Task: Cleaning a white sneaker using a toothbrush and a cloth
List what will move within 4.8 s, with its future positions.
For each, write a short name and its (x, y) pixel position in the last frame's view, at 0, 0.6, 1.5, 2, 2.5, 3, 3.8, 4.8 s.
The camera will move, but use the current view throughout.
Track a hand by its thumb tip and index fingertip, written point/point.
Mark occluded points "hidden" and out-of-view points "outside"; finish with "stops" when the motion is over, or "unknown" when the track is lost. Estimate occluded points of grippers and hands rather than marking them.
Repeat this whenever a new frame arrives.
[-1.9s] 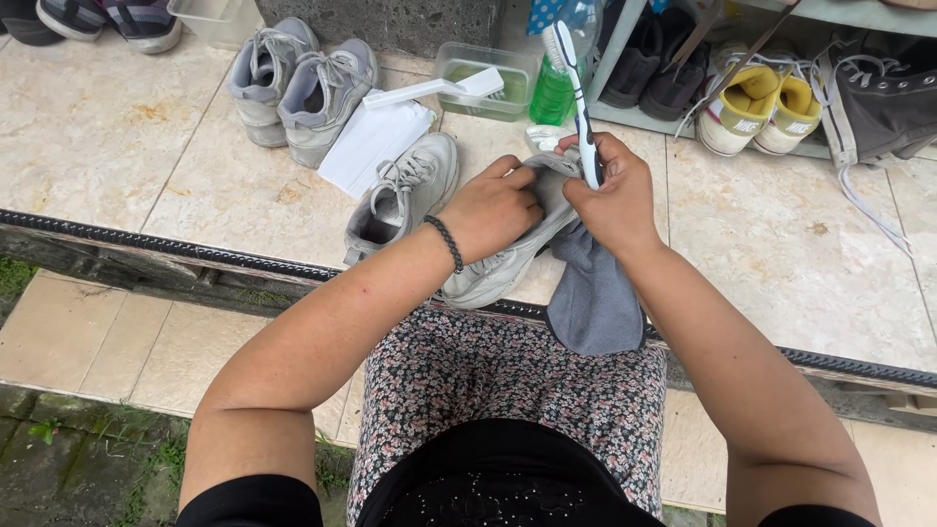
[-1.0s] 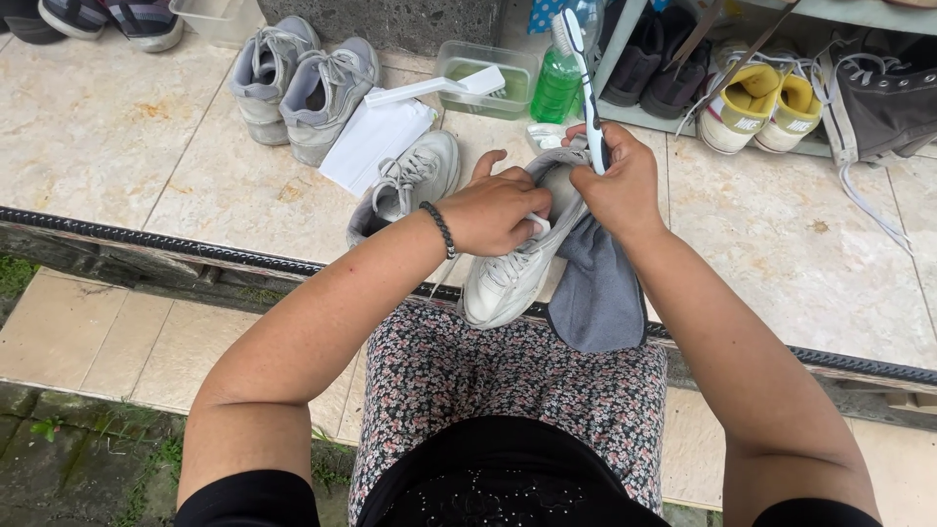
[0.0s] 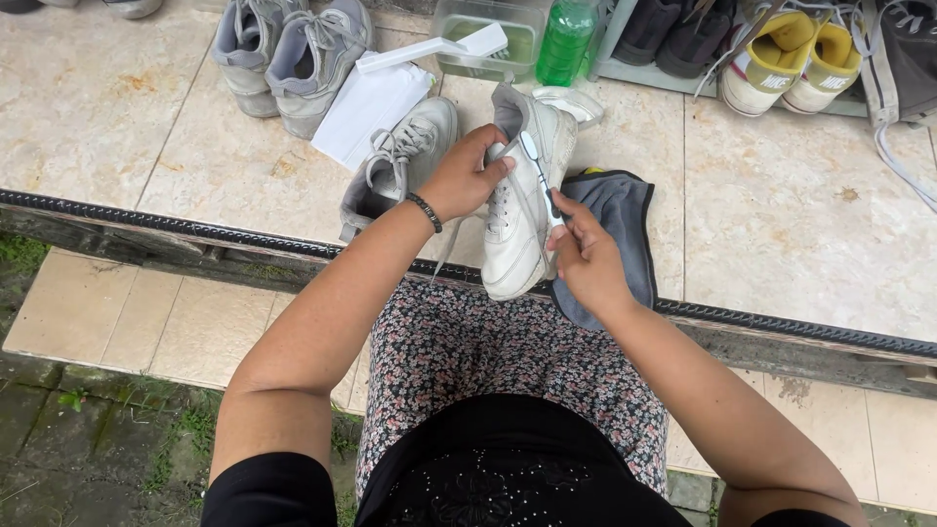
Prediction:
white sneaker: (524, 190) (508, 189) (518, 148) (498, 158) (493, 164) (499, 157) (500, 153) (505, 162)
white and dark blue toothbrush: (545, 184) (530, 201) (534, 186) (521, 218) (508, 220) (524, 194) (525, 203) (518, 218)
left hand: (508, 162)/(507, 149) (474, 162)/(476, 153) (497, 161)/(482, 129) (483, 144)/(468, 136) (468, 147)/(474, 153) (498, 169)/(490, 143) (498, 184)/(488, 146) (495, 189)/(483, 148)
right hand: (563, 228)/(556, 192) (552, 242)/(545, 210) (546, 236)/(548, 200) (529, 268)/(534, 231) (521, 269)/(523, 232) (531, 248)/(538, 210) (529, 256)/(538, 218) (525, 267)/(531, 230)

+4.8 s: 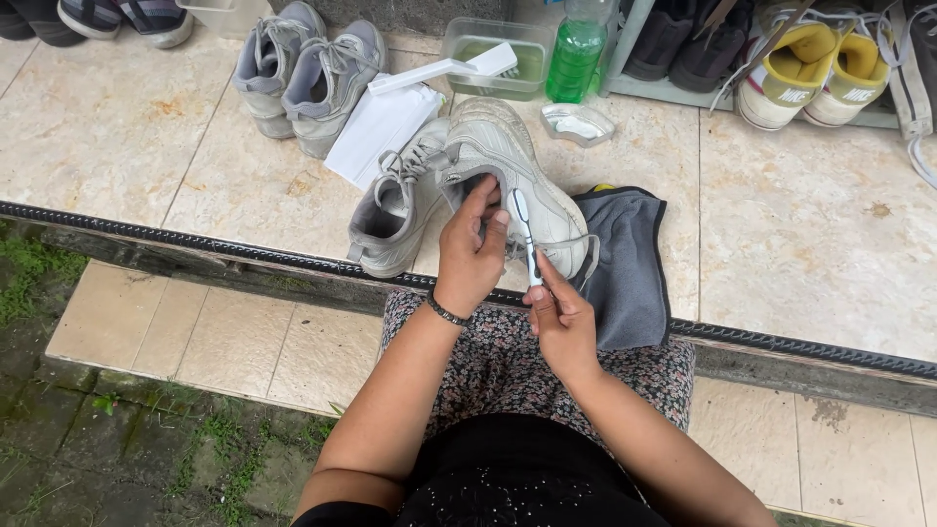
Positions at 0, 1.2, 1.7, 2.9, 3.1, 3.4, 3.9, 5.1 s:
white sneaker: (512, 187) (516, 192) (514, 188) (497, 184) (493, 183) (504, 175) stops
white and dark blue toothbrush: (527, 240) (526, 208) (532, 226) (540, 240) (575, 250) (596, 225) (608, 129) (598, 126)
left hand: (502, 213)/(491, 175) (508, 227)/(494, 185) (509, 223)/(485, 177) (495, 225)/(477, 191) (489, 221)/(470, 188) (478, 194)/(473, 150) (520, 154)/(473, 118) (513, 160)/(469, 125)
right hand: (535, 289)/(541, 252) (540, 263)/(545, 224) (547, 275)/(548, 239) (547, 291)/(554, 255) (581, 293)/(586, 258) (598, 272)/(607, 239) (629, 163)/(625, 145) (619, 146)/(610, 134)

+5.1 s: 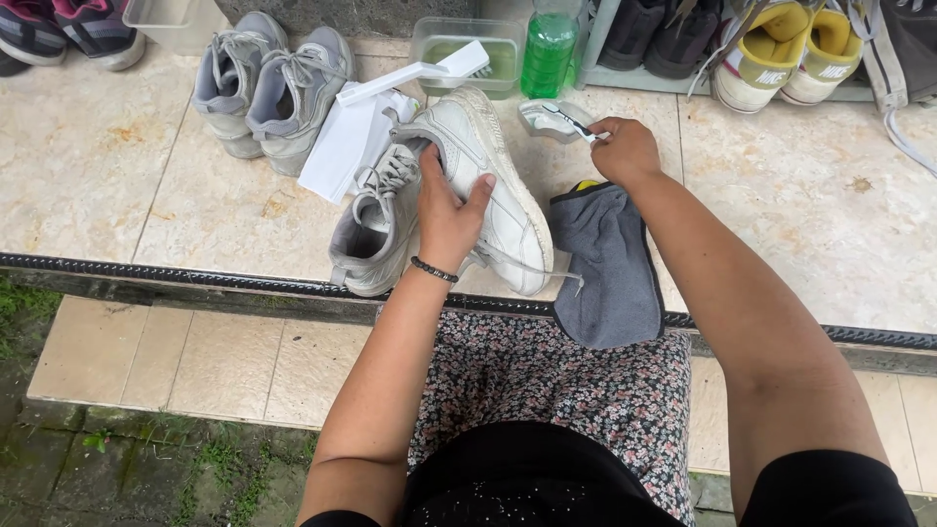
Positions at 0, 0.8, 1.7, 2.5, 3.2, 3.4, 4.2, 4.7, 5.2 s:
white and dark blue toothbrush: (577, 126) (561, 238) (540, 228) (560, 288) (562, 295) (540, 237) (551, 266) (538, 206) (535, 205)
right hand: (599, 145)/(590, 133) (586, 289)/(580, 257) (561, 276)/(556, 247) (576, 336)/(572, 302) (580, 343)/(574, 311) (559, 285)/(557, 255) (565, 312)/(563, 282) (558, 254)/(556, 225) (557, 254)/(553, 225)

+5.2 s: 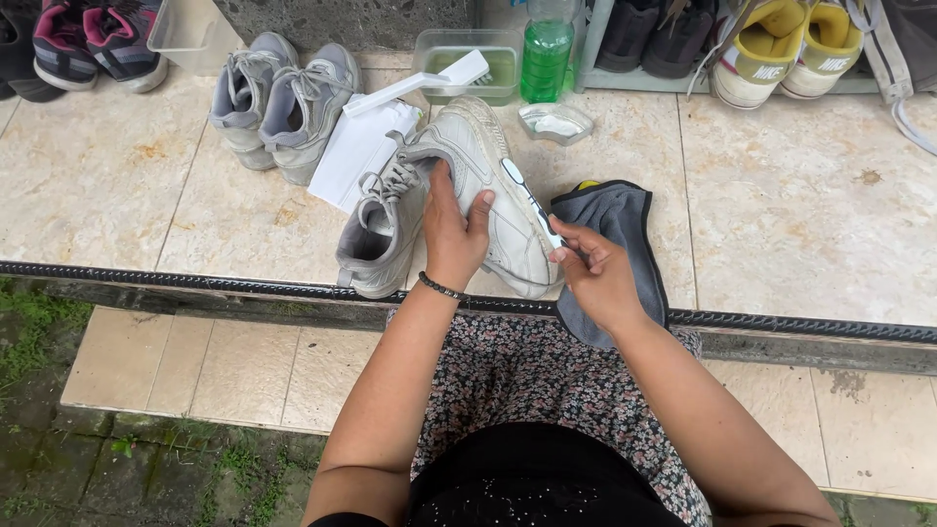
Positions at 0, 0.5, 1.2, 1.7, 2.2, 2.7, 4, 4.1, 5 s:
white and dark blue toothbrush: (533, 203) (538, 207) (553, 252) (570, 283) (570, 293) (561, 269) (568, 290) (571, 288) (561, 253)
right hand: (556, 251)/(551, 222) (560, 253)/(556, 224) (574, 298)/(570, 269) (586, 328)/(585, 298) (582, 346)/(582, 311) (575, 321)/(574, 290) (583, 341)/(581, 302) (585, 338)/(584, 300) (576, 303)/(574, 269)

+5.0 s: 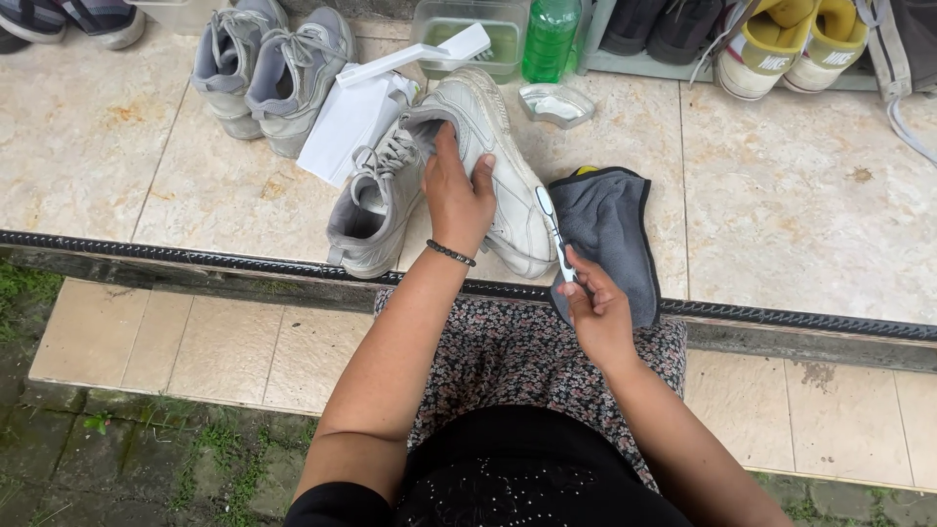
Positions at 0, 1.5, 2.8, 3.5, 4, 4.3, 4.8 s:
white sneaker: (490, 168) (492, 172) (533, 178) (555, 170) (553, 164) (522, 159) (500, 150)
white and dark blue toothbrush: (556, 234) (557, 218) (585, 187) (595, 193) (580, 185) (559, 220) (558, 192)
left hand: (488, 158)/(451, 125) (489, 160)/(450, 128) (536, 198)/(515, 161) (543, 176)/(526, 139) (542, 185)/(531, 147) (512, 180)/(493, 143) (496, 154)/(468, 137)
right hand: (569, 285)/(568, 250) (568, 267)/(573, 230) (595, 246)/(604, 205) (609, 257)/(616, 212) (589, 248)/(597, 205) (568, 278)/(574, 237) (560, 250)/(571, 212)

